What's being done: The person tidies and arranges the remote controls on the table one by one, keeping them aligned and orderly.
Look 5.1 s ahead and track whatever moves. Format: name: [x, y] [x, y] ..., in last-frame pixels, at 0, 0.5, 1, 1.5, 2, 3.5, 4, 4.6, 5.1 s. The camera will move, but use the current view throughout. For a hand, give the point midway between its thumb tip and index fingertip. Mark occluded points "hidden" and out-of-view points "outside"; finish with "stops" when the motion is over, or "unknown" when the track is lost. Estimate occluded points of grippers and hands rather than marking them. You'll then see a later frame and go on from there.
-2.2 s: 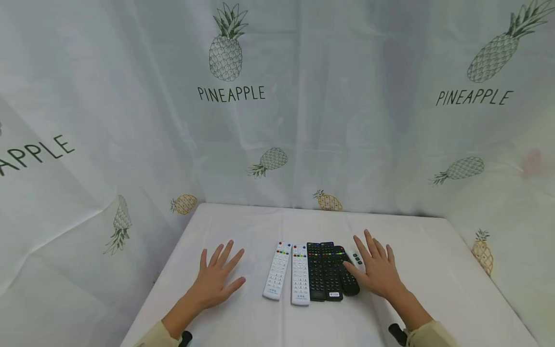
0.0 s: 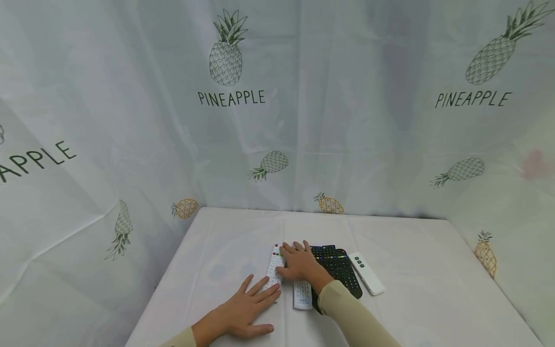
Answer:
white remote with colored buttons: [275, 271] [265, 270] [258, 271] [251, 270] [246, 268] [239, 264] stops
left hand: [277, 315] [267, 313] [259, 313] [252, 314] [247, 314] [239, 304] stops
right hand: [278, 260] [268, 262] [261, 263] [254, 262] [249, 262] [239, 255] stops

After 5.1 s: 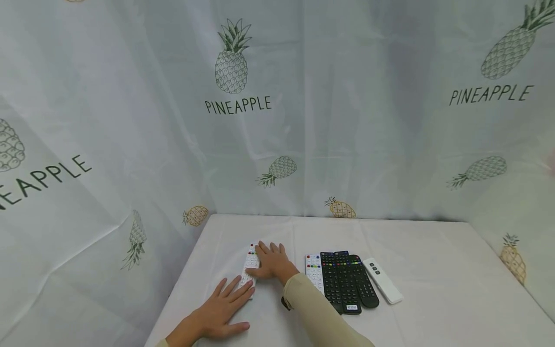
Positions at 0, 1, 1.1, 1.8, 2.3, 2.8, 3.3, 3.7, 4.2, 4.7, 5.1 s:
left hand: [251, 312] [252, 311] [252, 311] [251, 310] [252, 310] [252, 310] [253, 309] [255, 307] [260, 302] [262, 299] [266, 298]

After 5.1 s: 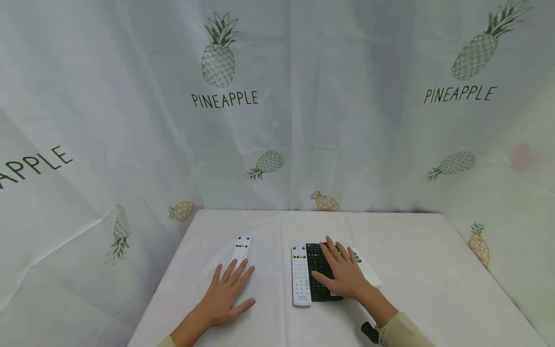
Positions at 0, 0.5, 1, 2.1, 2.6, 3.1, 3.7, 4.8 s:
white remote with colored buttons: [300, 276] [300, 276] [300, 276] [300, 276] [300, 275] [299, 274] [295, 273] [287, 270]
left hand: [254, 288] [262, 285] [279, 297] [311, 326] stops
right hand: [320, 261] [332, 265] [330, 268] [299, 262] unknown

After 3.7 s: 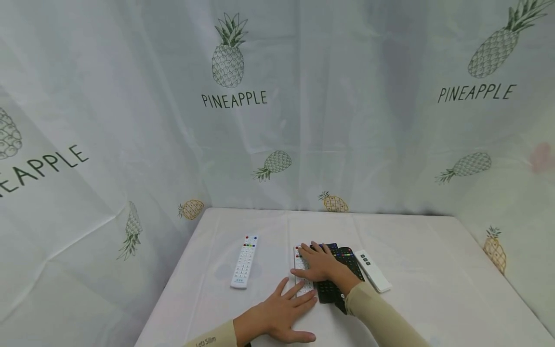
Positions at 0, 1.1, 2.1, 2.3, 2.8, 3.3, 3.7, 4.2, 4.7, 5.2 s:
white remote with colored buttons: [303, 274] [294, 271] [287, 268] [285, 267] [281, 266] [279, 265] [277, 265] [275, 264] stops
right hand: [296, 263] [285, 258] [280, 257] unknown

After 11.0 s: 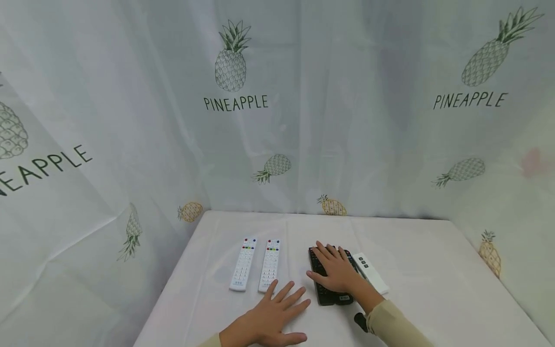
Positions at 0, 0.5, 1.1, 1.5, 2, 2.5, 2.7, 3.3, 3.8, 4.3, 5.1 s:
black rectangular remote: [321, 276] [321, 276] [320, 275] [319, 275] [319, 275] [315, 274] [314, 273] [310, 272] [308, 271] [306, 270] [303, 270]

